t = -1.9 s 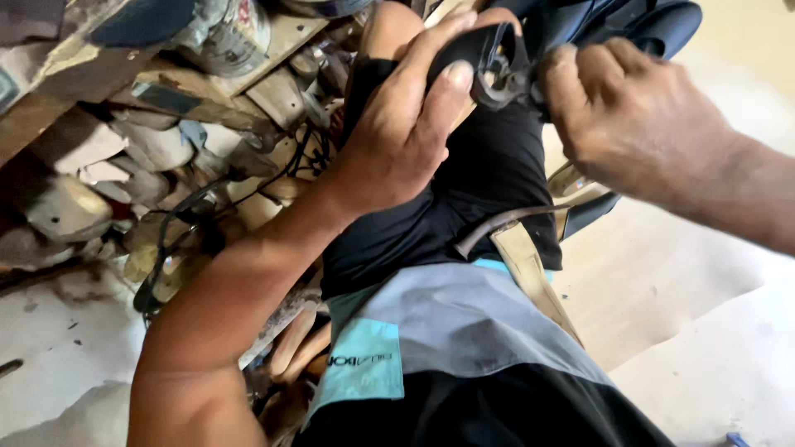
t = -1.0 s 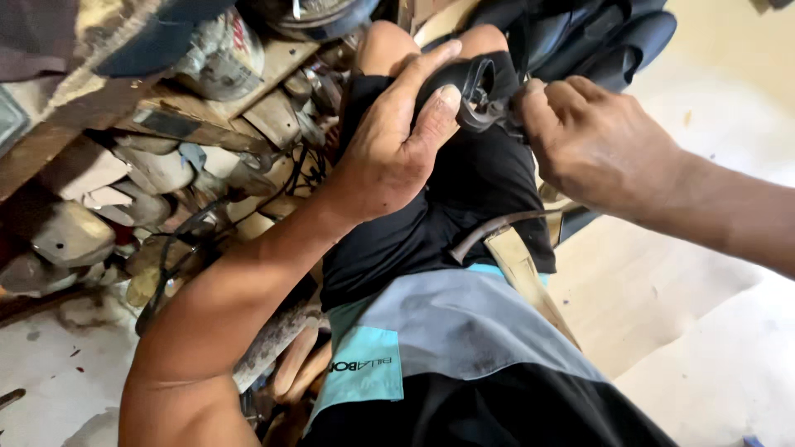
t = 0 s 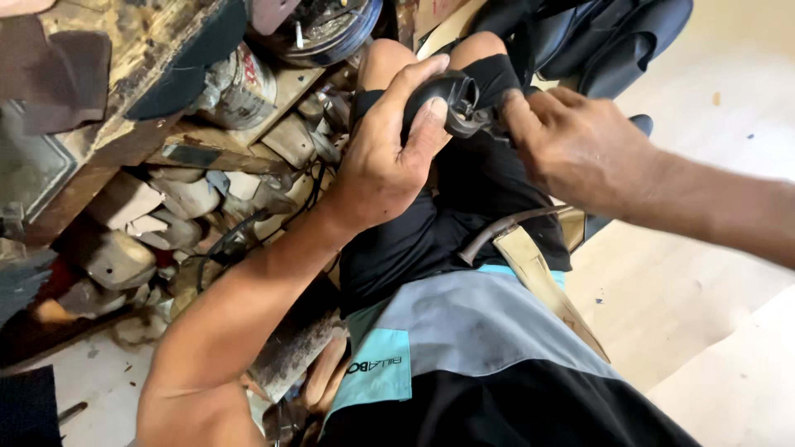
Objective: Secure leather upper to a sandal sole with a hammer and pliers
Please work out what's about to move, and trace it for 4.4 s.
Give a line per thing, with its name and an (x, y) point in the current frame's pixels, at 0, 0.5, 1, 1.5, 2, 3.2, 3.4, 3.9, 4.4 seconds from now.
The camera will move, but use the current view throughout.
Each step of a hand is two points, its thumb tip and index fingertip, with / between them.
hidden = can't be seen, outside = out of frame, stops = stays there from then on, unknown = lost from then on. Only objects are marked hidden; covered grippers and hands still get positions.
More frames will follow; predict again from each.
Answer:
black leather sandal on a wooden last: (437, 104) (439, 109) (431, 110) (457, 102) (451, 97) (440, 103) (446, 103) (455, 106) (456, 107)
metal lasting pliers: (484, 120) (483, 126) (480, 121) (517, 121) (495, 124) (481, 133) stops
left hand: (434, 106)/(443, 62) (436, 101)/(444, 60) (433, 96)/(440, 45) (469, 112)/(464, 63) (446, 102)/(444, 55) (435, 110)/(438, 53) (440, 108)/(437, 49) (442, 111)/(443, 50) (444, 114)/(447, 53)
right hand: (529, 138)/(516, 105) (518, 137)/(507, 100) (507, 146)/(495, 104) (511, 156)/(515, 199) (524, 134)/(517, 100) (517, 152)/(502, 127) (504, 150)/(523, 149) (497, 156)/(510, 151) (501, 161)/(504, 157)

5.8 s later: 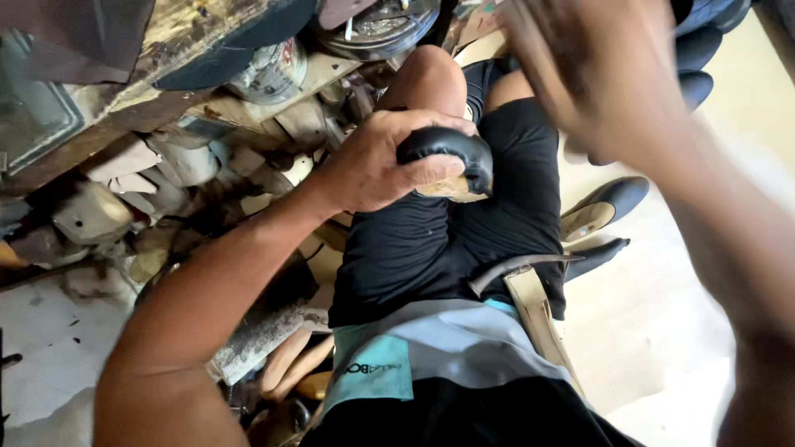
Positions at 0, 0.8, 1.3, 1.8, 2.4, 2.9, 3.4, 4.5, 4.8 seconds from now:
black leather sandal on a wooden last: (452, 161) (462, 199) (455, 202) (450, 194) (423, 179) (418, 174) (425, 169) (399, 161) (395, 214)
cobbler's hammer with pale wooden handle: (529, 298) (587, 176) (572, 136) (581, 120) (452, 166) (446, 155) (416, 147) (418, 179) (578, 208)
left hand: (455, 162)/(472, 135) (478, 199)/(501, 176) (477, 188)/(493, 166) (468, 169)/(480, 148) (421, 167)/(384, 121) (411, 162)/(390, 129) (404, 153)/(381, 121) (390, 152)/(362, 115) (396, 192)/(370, 145)
right hand: (513, 11)/(564, 55) (564, 227)/(607, 196) (630, 176)/(577, 171) (588, 186)/(625, 111) (458, 205)/(473, 163) (454, 201)/(468, 171) (448, 184)/(412, 152) (452, 201)/(451, 190) (545, 233)/(549, 216)

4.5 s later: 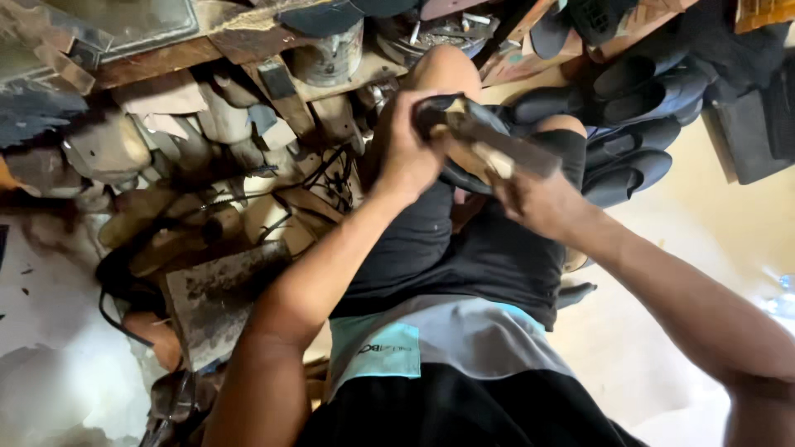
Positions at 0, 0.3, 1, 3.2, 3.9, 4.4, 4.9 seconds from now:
black leather sandal on a wooden last: (462, 147) (488, 164) (533, 188) (487, 132) (501, 158) (517, 149) (535, 147)
metal lasting pliers: hidden hidden hidden hidden (522, 174) (486, 182) (482, 194)
cobbler's hammer with pale wooden handle: (494, 151) (671, 157) (751, 127) (555, 308) stops
left hand: (458, 135)/(437, 102) (496, 143)/(484, 99) (563, 166)/(554, 137) (453, 124)/(454, 91) (487, 136)/(500, 128) (492, 147)/(503, 129) (505, 154)/(513, 128)
right hand: (511, 182)/(510, 174) (615, 195)/(613, 187) (678, 182)/(675, 158) (574, 36)/(565, 30) (517, 191)/(503, 215) (513, 213)/(509, 196) (497, 224)/(494, 201)

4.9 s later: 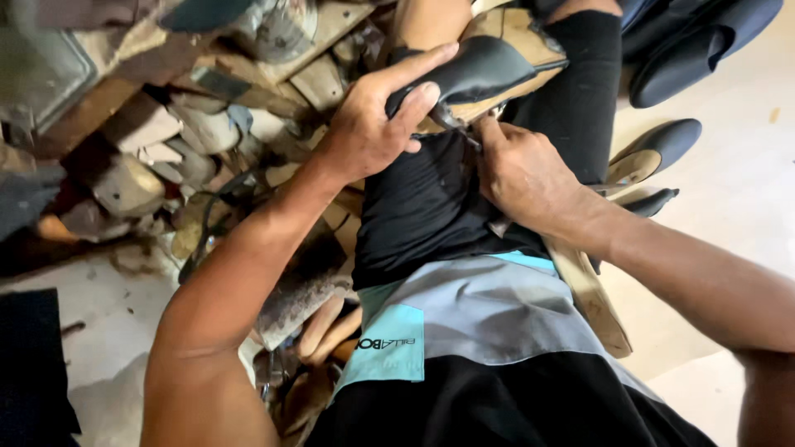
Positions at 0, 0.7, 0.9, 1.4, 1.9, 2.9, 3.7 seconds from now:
black leather sandal on a wooden last: (482, 72) (489, 70) (500, 72) (502, 78) (508, 77) (513, 70) (524, 72)
metal lasting pliers: (465, 132) (459, 126) (478, 122) (470, 129) (492, 124) (478, 125) (477, 124)
left hand: (434, 99)/(456, 50) (429, 82)/(447, 41) (440, 81)/(461, 43) (443, 89)/(468, 50) (451, 89)/(470, 51) (457, 83)/(462, 36) (471, 77)/(480, 44)
right hand: (490, 163)/(481, 137) (491, 152)/(485, 137) (471, 140)/(467, 169) (496, 169)/(486, 155) (493, 154)/(521, 162) (521, 156)/(497, 135) (499, 167)/(493, 139)

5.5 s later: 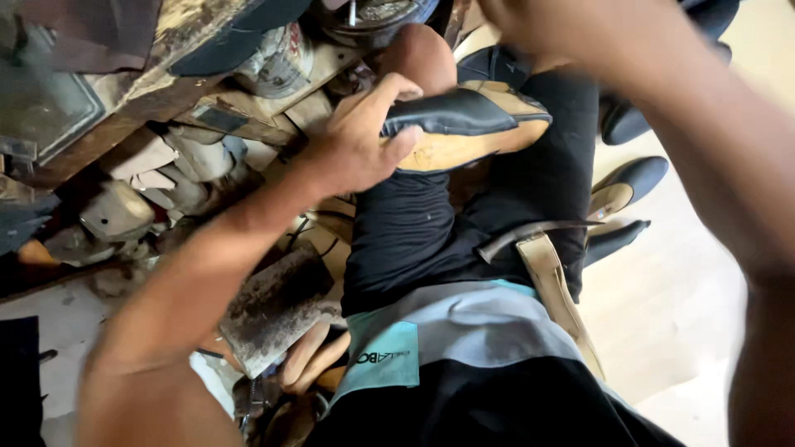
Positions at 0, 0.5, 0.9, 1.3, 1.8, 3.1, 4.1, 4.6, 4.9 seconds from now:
black leather sandal on a wooden last: (462, 124) (461, 140) (447, 143) (454, 145) (456, 151) (463, 150) (445, 149) (433, 155) (430, 147)
cobbler's hammer with pale wooden handle: (544, 271) (574, 221) (568, 155) (469, 156) (490, 124) (566, 180) (532, 117) (538, 166) (527, 178)
left hand: (416, 122)/(416, 107) (424, 145)/(422, 105) (420, 144)/(406, 113) (416, 149)/(401, 111) (417, 153)/(402, 109) (421, 161)/(406, 118) (413, 159)/(409, 133) (402, 157)/(401, 121) (392, 154)/(388, 120)
right hand: (532, 39)/(561, 61) (556, 245)/(584, 231) (557, 174)/(556, 165) (476, 179)/(472, 146) (501, 175)/(510, 145) (506, 187)/(530, 157) (518, 166)/(537, 128) (523, 197)/(536, 179) (511, 207)/(534, 187)

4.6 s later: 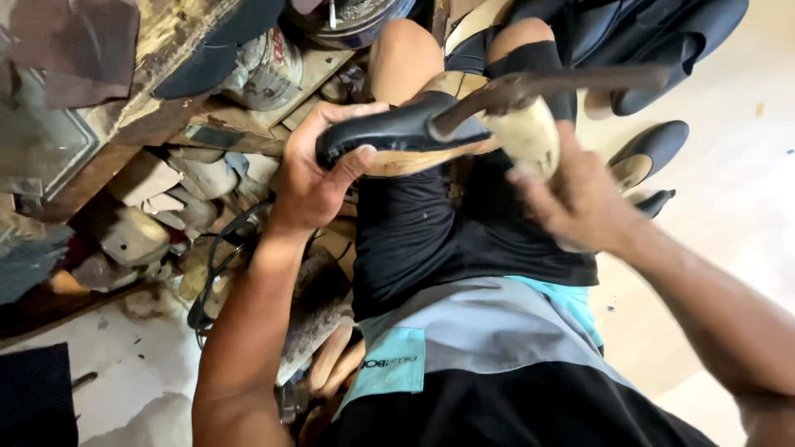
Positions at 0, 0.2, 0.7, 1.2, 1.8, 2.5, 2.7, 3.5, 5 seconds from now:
black leather sandal on a wooden last: (410, 134) (405, 125) (410, 134) (423, 126) (463, 136) (447, 123) (401, 131) (308, 253) (409, 113)
cobbler's hammer with pale wooden handle: (527, 130) (517, 145) (539, 137) (589, 91) (653, 35) (639, 113) (535, 286) (526, 261) (526, 261)
left hand: (375, 140)/(373, 102) (363, 138)/(359, 103) (361, 129)/(357, 89) (421, 119)/(414, 76) (477, 137)/(458, 95) (466, 120)/(460, 32) (392, 64)/outside (278, 218)/(243, 120) (407, 7)/(409, 7)
right hand: (516, 167)/(530, 145) (506, 179)/(529, 154) (515, 170)/(538, 152) (563, 150)/(586, 111) (624, 134)/(663, 73) (622, 167)/(627, 145) (549, 292)/(553, 295) (353, 170)/(359, 177) (422, 4)/(448, 25)

